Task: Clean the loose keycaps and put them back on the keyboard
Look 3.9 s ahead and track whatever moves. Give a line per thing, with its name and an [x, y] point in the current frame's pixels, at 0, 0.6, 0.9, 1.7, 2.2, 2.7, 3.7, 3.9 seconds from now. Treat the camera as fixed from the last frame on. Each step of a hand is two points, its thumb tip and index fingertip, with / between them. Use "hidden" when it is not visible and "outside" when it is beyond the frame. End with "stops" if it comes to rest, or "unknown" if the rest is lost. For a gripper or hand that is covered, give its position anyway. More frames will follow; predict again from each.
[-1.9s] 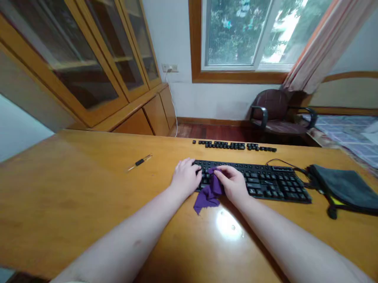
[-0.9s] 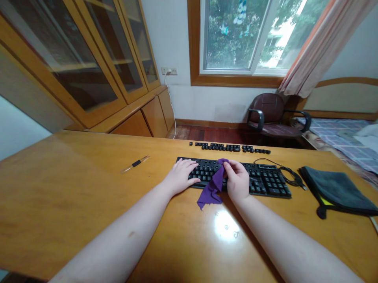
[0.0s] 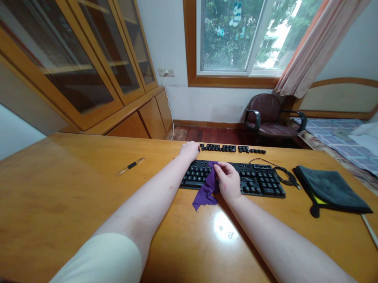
black keycap: [199, 148] [201, 160] [202, 170] stops
left hand: [199, 151]/[199, 149] [202, 176]/[206, 169] [202, 172]/[205, 166] [201, 170]/[204, 166] [202, 172]/[204, 167] stops
right hand: [215, 166]/[215, 165] [218, 164]/[212, 165] [210, 170]/[206, 168] [208, 172]/[205, 166] [207, 174]/[205, 168] [206, 174]/[204, 168] [208, 172]/[206, 169] [206, 175]/[204, 166]

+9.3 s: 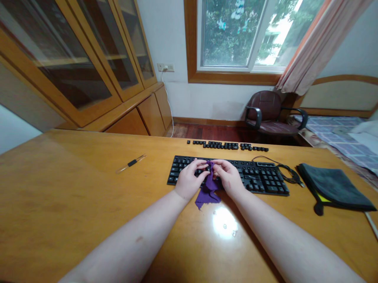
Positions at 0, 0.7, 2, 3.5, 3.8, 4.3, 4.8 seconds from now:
black keycap: [208, 167] hidden [188, 153] hidden hidden hidden hidden
left hand: [208, 172]/[207, 164] [208, 174]/[210, 167] [188, 154]/[188, 150] [190, 164]/[197, 162] stops

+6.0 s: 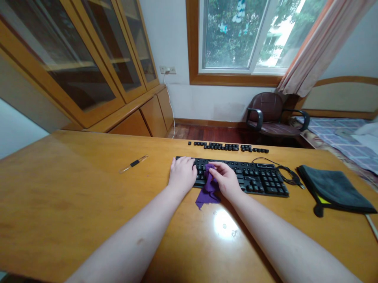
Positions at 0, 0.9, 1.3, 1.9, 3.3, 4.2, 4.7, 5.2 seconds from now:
black keycap: [206, 147] [206, 147] [206, 160] [213, 175] [205, 168] stops
left hand: [195, 167]/[196, 162] [206, 150]/[205, 148] [207, 163]/[207, 158] [212, 178]/[214, 173] [205, 171]/[206, 165] stops
right hand: [210, 170]/[209, 165] [211, 169]/[210, 163] [214, 167]/[212, 164] [217, 169]/[213, 162] [216, 166]/[216, 164] [212, 170]/[212, 166] [212, 170]/[216, 168] [210, 173]/[210, 166]

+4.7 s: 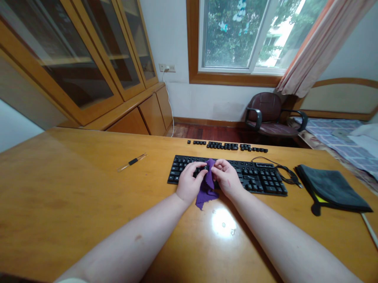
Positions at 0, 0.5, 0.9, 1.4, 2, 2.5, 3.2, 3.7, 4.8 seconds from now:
right hand: [211, 169]/[216, 167] [209, 171]/[209, 164] [208, 174]/[206, 165] [211, 170]/[208, 169] [209, 172]/[205, 166] [211, 169]/[207, 167] [210, 171]/[207, 164] [211, 170]/[208, 167] [210, 170]/[209, 169]

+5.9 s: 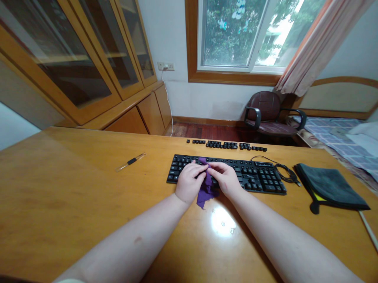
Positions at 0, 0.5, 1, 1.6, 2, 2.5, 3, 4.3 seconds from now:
purple cloth: [206, 186] [207, 187] [210, 182] [212, 181] [211, 181] [211, 181] [211, 181] [215, 178]
left hand: [205, 172]/[210, 167] [205, 173]/[209, 166] [192, 155]/[193, 149] [195, 158]/[199, 152] [194, 158]/[197, 156] [198, 163]/[202, 159] [197, 161]/[200, 159] [199, 186]/[203, 166]
right hand: [208, 170]/[207, 165] [209, 169]/[210, 167] [217, 163]/[216, 164] [217, 163]/[216, 163] [217, 163]/[215, 164] [215, 164]/[214, 164] [215, 164]/[214, 163] [221, 162]/[220, 161]

